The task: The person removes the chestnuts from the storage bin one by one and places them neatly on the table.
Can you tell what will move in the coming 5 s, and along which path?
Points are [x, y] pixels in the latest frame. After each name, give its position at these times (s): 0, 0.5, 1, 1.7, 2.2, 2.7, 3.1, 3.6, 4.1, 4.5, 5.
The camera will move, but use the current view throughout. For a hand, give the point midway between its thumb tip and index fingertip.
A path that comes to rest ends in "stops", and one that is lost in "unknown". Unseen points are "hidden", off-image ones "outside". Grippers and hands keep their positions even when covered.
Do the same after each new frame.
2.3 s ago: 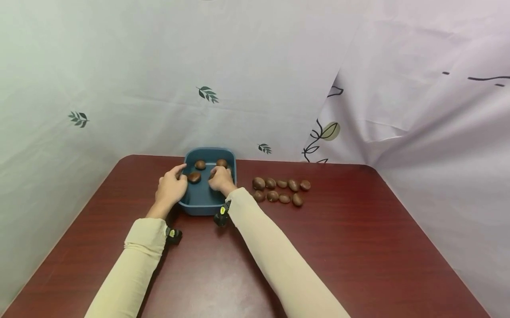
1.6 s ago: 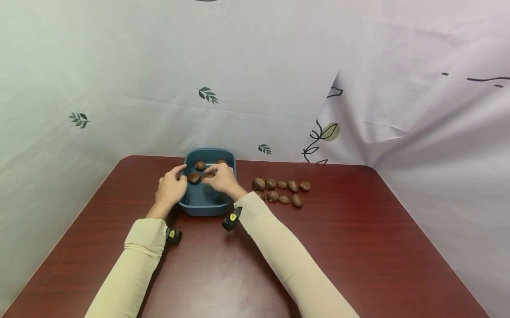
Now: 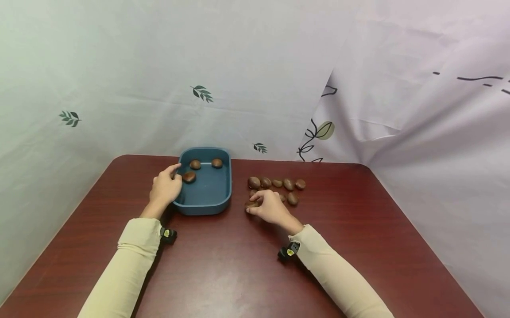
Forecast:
right hand: [244, 206] [246, 209] [246, 209] [244, 199] [214, 175] [193, 169] [188, 170] [184, 174] [177, 181] [175, 185] [181, 180]

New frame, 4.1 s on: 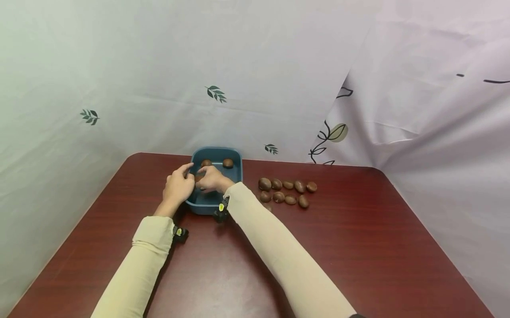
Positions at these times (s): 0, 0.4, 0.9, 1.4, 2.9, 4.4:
brown chestnut: [200, 177] [200, 177] [206, 176] [227, 178] [280, 208] [279, 212]
right hand: [189, 180] [187, 184] [194, 179] [216, 181] [272, 212] [229, 164]

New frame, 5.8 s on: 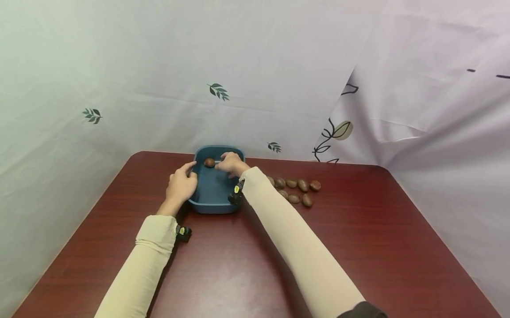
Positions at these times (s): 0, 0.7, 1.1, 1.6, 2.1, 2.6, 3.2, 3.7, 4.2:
brown chestnut: hidden [212, 177] [207, 184] [207, 178] [241, 176] [279, 191] [296, 209] stops
right hand: [213, 162] [202, 176] [197, 185] [199, 180] [233, 177] [273, 193] [291, 212] [290, 208] [261, 181]

